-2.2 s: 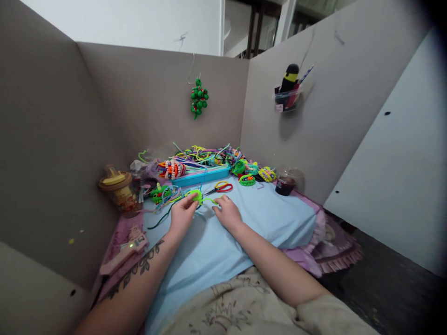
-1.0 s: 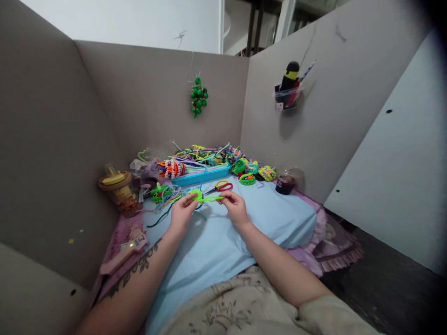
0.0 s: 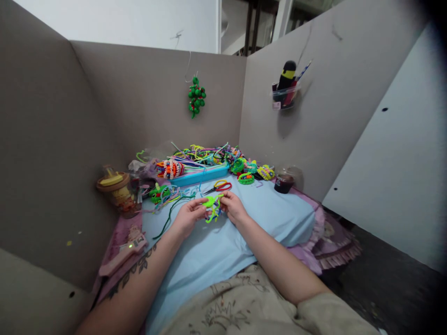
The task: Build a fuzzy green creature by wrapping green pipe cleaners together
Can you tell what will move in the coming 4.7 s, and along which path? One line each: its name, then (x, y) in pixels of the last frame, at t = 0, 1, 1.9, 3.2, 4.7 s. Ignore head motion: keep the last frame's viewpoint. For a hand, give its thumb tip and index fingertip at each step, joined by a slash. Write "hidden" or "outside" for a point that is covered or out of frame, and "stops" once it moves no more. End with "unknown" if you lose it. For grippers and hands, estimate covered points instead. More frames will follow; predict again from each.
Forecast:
lime green woven pipe cleaner craft: (211, 205) (200, 199) (182, 193) (203, 198) (202, 199)
left hand: (208, 209)/(208, 201) (200, 201)/(196, 195) (186, 196)/(182, 190) (207, 206)/(206, 200) (205, 205)/(203, 198)
right hand: (219, 198)/(220, 197) (201, 218)/(199, 220) (201, 228)/(190, 229) (209, 203)/(208, 203) (207, 206)/(207, 204)

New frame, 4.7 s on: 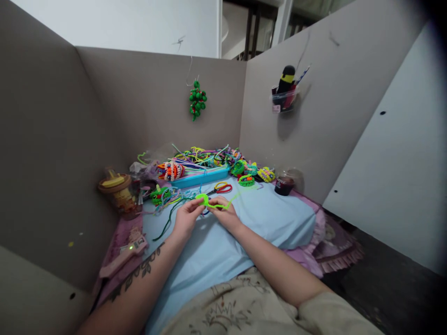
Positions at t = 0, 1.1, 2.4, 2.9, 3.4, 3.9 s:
lime green woven pipe cleaner craft: (203, 201) (210, 207) (203, 200) stops
left hand: (206, 206)/(204, 200) (210, 212)/(210, 207) (204, 206)/(203, 199) (200, 203)/(198, 196) stops
right hand: (207, 208)/(208, 206) (215, 201)/(217, 202) (218, 200)/(217, 198) (219, 201)/(214, 199) (210, 208)/(207, 205) (218, 204)/(211, 206)

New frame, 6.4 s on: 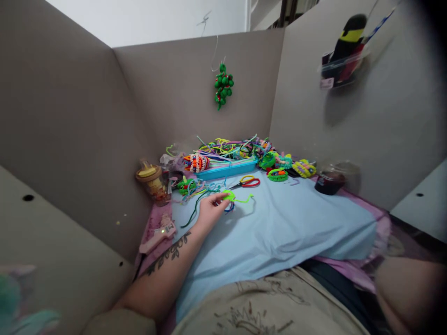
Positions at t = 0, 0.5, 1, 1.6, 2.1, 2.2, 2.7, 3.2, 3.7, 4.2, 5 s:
lime green woven pipe cleaner craft: (228, 198) (224, 199) (218, 193) (216, 191) (222, 194) (224, 193) (231, 189) (228, 190) (253, 182) (237, 187) (225, 192)
left hand: (224, 201)/(224, 196) (226, 202)/(226, 197) (217, 194)/(214, 187) (216, 192)/(212, 186) (223, 197)/(220, 190) (223, 198)/(221, 191) (225, 201)/(222, 195) (222, 202)/(225, 201) (223, 207)/(228, 207) (223, 200)/(223, 189) (226, 201)/(226, 194)

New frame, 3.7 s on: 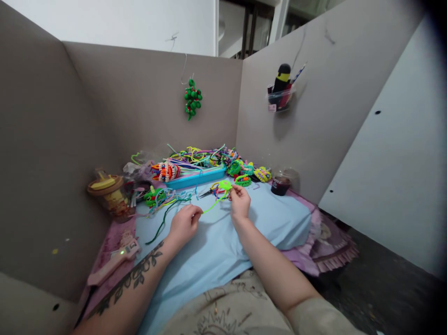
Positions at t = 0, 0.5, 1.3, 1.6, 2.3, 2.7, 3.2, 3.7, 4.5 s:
lime green woven pipe cleaner craft: (224, 188) (210, 194) (198, 201) (198, 201) (193, 200) (197, 201) (199, 200) (199, 201) (203, 203)
left hand: (198, 215)/(202, 215) (197, 209)/(196, 197) (200, 209)/(200, 202) (200, 209)/(199, 202) (195, 206)/(195, 200) (197, 206)/(195, 203) (200, 209)/(199, 205) (201, 208)/(198, 206) (198, 209)/(195, 200)
right hand: (231, 188)/(232, 187) (217, 196)/(216, 194) (206, 205)/(204, 207) (206, 204)/(203, 205) (199, 213)/(196, 208) (210, 199)/(210, 202) (205, 204)/(207, 207) (207, 204)/(209, 205) (208, 203)/(209, 204)

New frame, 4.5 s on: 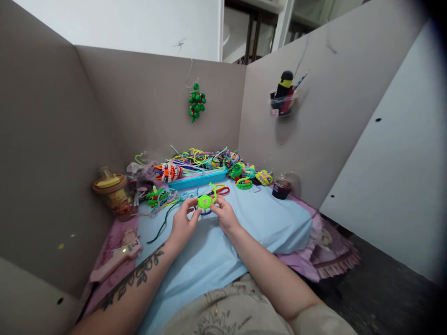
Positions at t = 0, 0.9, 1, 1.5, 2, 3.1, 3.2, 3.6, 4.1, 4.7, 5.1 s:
lime green woven pipe cleaner craft: (205, 204) (202, 206) (200, 207) (200, 209) (204, 214) (198, 209) (198, 209) (200, 211) (201, 213) (201, 213) (201, 209)
left hand: (200, 209)/(198, 201) (203, 214)/(199, 199) (203, 214)/(201, 199) (202, 215)/(200, 200) (204, 223)/(206, 207) (203, 214)/(199, 204) (203, 214)/(199, 205) (204, 217)/(201, 205) (204, 220)/(203, 205) (206, 218)/(202, 204) (205, 218)/(201, 201)
right hand: (210, 204)/(211, 205) (207, 209)/(207, 210) (207, 210)/(207, 211) (205, 211)/(206, 211) (217, 205)/(212, 196) (216, 202)/(214, 199) (214, 204)/(214, 200) (213, 207)/(212, 206) (210, 212)/(207, 212) (207, 215)/(207, 208) unknown

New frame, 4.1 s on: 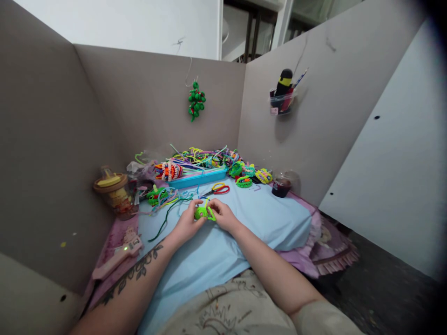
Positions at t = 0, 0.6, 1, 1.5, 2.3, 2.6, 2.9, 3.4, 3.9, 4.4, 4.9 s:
lime green woven pipe cleaner craft: (201, 211) (201, 211) (201, 207) (190, 200) (198, 208) (198, 210) (200, 211) (200, 211) (201, 211) (194, 204) (186, 201)
left hand: (204, 218)/(203, 204) (205, 216)/(202, 203) (205, 216)/(201, 200) (197, 206)/(189, 196) (203, 214)/(200, 204) (206, 216)/(200, 202) (207, 216)/(202, 204) (205, 215)/(201, 200) (206, 215)/(200, 199) (200, 208)/(192, 196) (193, 202)/(182, 195)

